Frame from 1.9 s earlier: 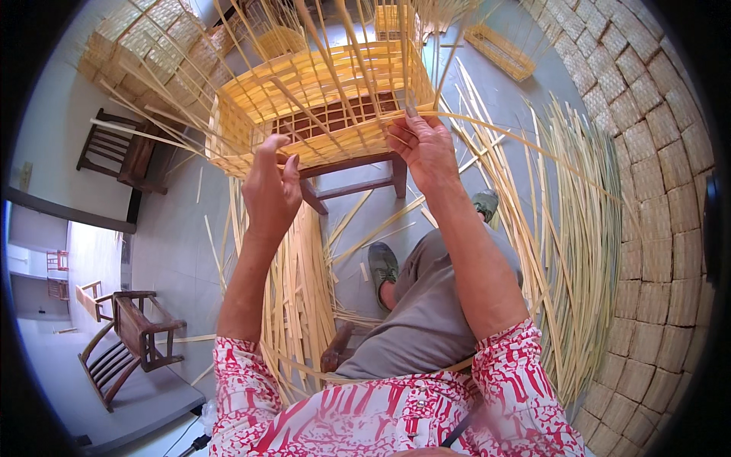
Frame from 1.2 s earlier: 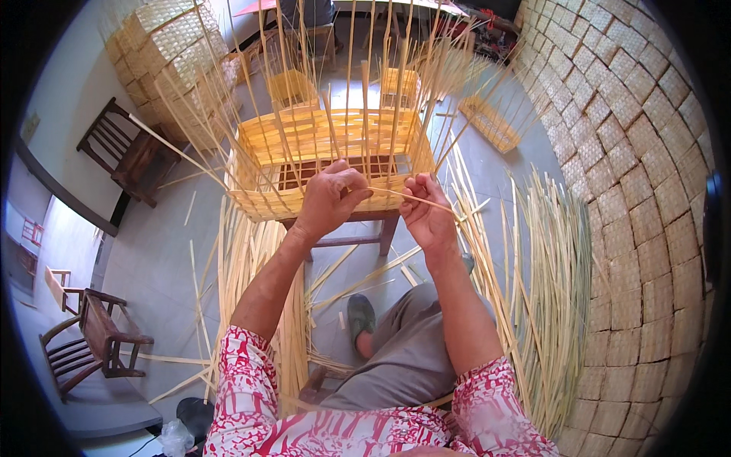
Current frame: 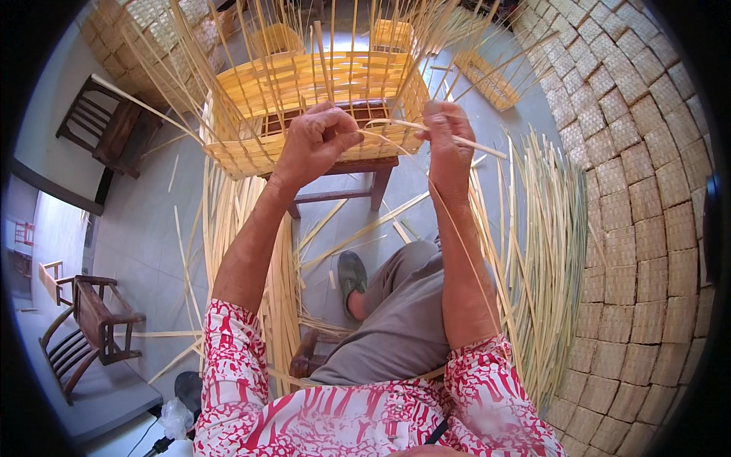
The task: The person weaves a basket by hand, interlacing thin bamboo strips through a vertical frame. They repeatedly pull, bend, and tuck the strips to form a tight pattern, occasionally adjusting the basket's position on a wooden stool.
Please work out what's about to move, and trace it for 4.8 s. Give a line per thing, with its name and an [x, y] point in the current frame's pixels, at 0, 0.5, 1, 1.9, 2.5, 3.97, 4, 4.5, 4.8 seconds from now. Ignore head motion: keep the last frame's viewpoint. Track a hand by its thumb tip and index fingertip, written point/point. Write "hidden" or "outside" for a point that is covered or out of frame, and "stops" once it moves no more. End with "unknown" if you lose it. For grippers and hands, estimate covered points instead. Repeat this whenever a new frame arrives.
large unfinished yellow bamboo basket: [316, 111] [316, 112] [305, 114] [313, 123] [322, 145] [295, 124] [295, 125] [296, 110] [303, 110]
long thin bamboo weaving strip: [428, 183] [429, 147] [464, 151] [448, 167] [448, 167] [380, 158] [385, 167] [418, 215] [420, 215]
left hand: [357, 136]/[351, 133] [352, 124]/[356, 122] [317, 136]/[313, 135] [354, 169]/[356, 161] [345, 191]/[344, 184] [306, 196]/[296, 194] [307, 195]/[297, 193] [326, 175]/[314, 169] [323, 174]/[312, 169]
right hand: [433, 109]/[426, 108] [458, 121]/[441, 116] [421, 147]/[427, 127] [372, 173]/[373, 169] [363, 182]/[375, 179] [383, 140]/[371, 137] [384, 139]/[372, 137] [342, 152]/[327, 147] [350, 136]/[341, 127]

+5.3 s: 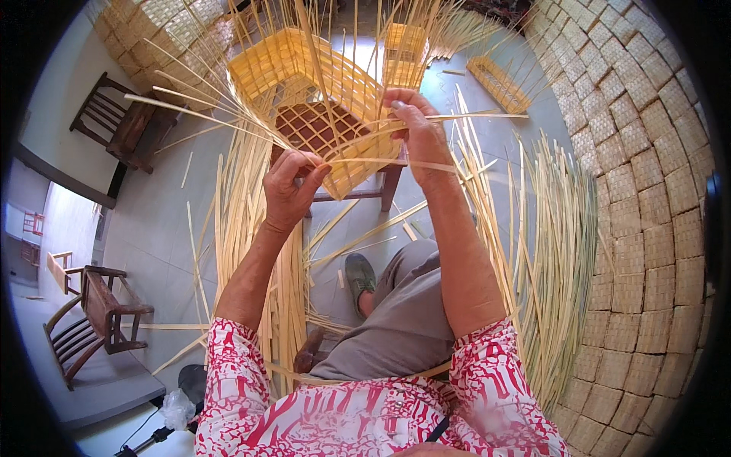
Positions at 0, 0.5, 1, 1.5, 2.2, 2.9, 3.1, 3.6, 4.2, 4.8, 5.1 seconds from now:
large unfinished yellow bamboo basket: [318, 109] [320, 104] [335, 106] [310, 123] [306, 130] [327, 138] [336, 134] [337, 153] [359, 134] [348, 114] [347, 106]
long thin bamboo weaving strip: [440, 167] [447, 100] [436, 89] [416, 126] [402, 168] [413, 174] [434, 166] [438, 180] [414, 150] [347, 163] [387, 136]
left hand: [327, 167]/[318, 163] [323, 161]/[315, 160] [321, 160]/[314, 160] [261, 180]/[256, 177] [257, 143]/[259, 137] [344, 178]/[346, 149] [351, 168]/[354, 154] [336, 196]/[334, 195] [315, 210]/[313, 196] [314, 170]/[305, 166] [322, 173]/[311, 168]
right hand: [398, 102]/[386, 98] [453, 110]/[434, 111] [441, 107]/[420, 113] [390, 132]/[385, 131] [384, 170]/[372, 162] [372, 173]/[369, 169] [367, 171]/[372, 169] [357, 185]/[359, 182] [334, 197]/[334, 194] [346, 169]/[346, 167] [372, 131]/[364, 128]

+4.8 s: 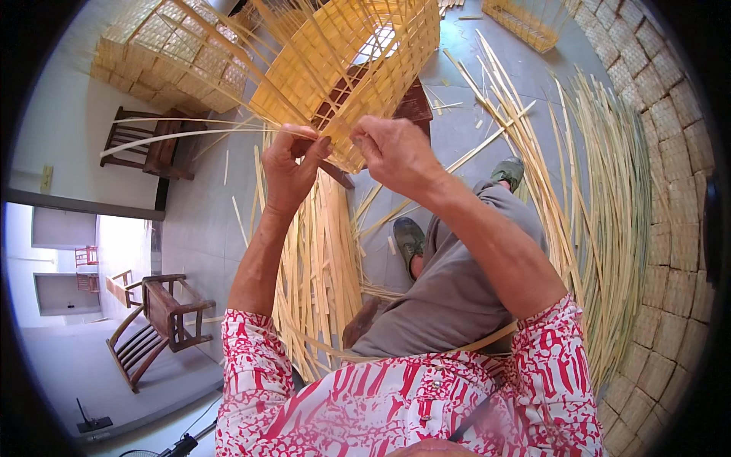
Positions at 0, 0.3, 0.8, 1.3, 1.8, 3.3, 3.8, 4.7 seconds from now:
large unfinished yellow bamboo basket: [348, 74] [343, 66] [323, 57] [331, 61] [337, 59] [338, 77] [336, 73] [332, 55]
long thin bamboo weaving strip: [360, 126] [396, 87] [470, 194] [466, 135] [437, 64] [366, 71] [381, 64] [395, 63]
left hand: [326, 140]/[316, 138] [335, 141]/[321, 139] [338, 137]/[328, 134] [338, 137]/[328, 138] [331, 134]/[325, 134] [275, 129]/[276, 131] [272, 138]/[264, 126] [343, 87]/[342, 76]
right hand: [358, 132]/[359, 129] [377, 86]/[368, 84] [325, 120]/[322, 120] [353, 76]/[345, 63] [422, 44]/[402, 53] [391, 52]/[388, 57] [396, 57]/[395, 59] [399, 68]/[394, 54]

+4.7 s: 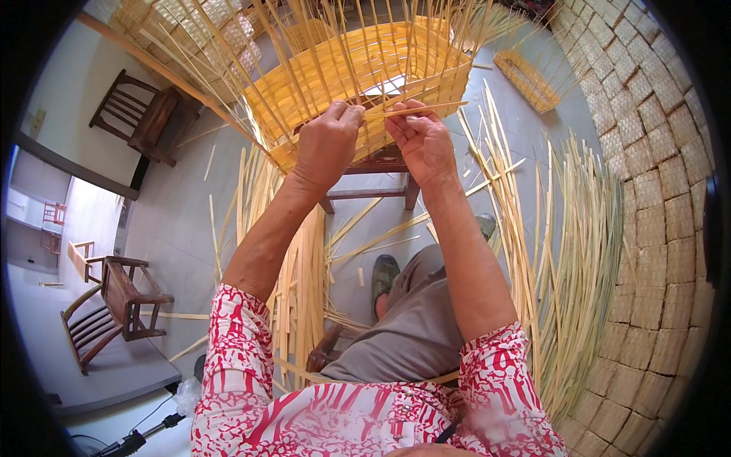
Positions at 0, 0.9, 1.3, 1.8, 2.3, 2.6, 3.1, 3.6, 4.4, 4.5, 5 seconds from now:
large unfinished yellow bamboo basket: [356, 89] [359, 89] [360, 88] [358, 119] [356, 115] [351, 114] [348, 108] [350, 111] stops
long thin bamboo weaving strip: [411, 111] [406, 137] [392, 99] [395, 133] [398, 128] [401, 136] [404, 117] [416, 119] [419, 113] stops
left hand: [360, 122]/[361, 112] [371, 117]/[369, 114] [368, 107]/[368, 108] [313, 154]/[307, 142] [372, 130]/[369, 124] [365, 136]/[363, 132] [376, 124]/[374, 121] [383, 121]/[388, 115] [387, 115]/[389, 109] [386, 113]/[389, 108] [380, 117]/[384, 109]
right hand: [412, 116]/[411, 101] [410, 92]/[403, 97] [395, 99]/[393, 94] [409, 126]/[404, 135] [410, 133]/[408, 134] [408, 134]/[407, 113] [404, 115]/[401, 117] [398, 130]/[406, 122] [441, 94]/[449, 101] [439, 96]/[449, 102] [449, 101]/[467, 94]

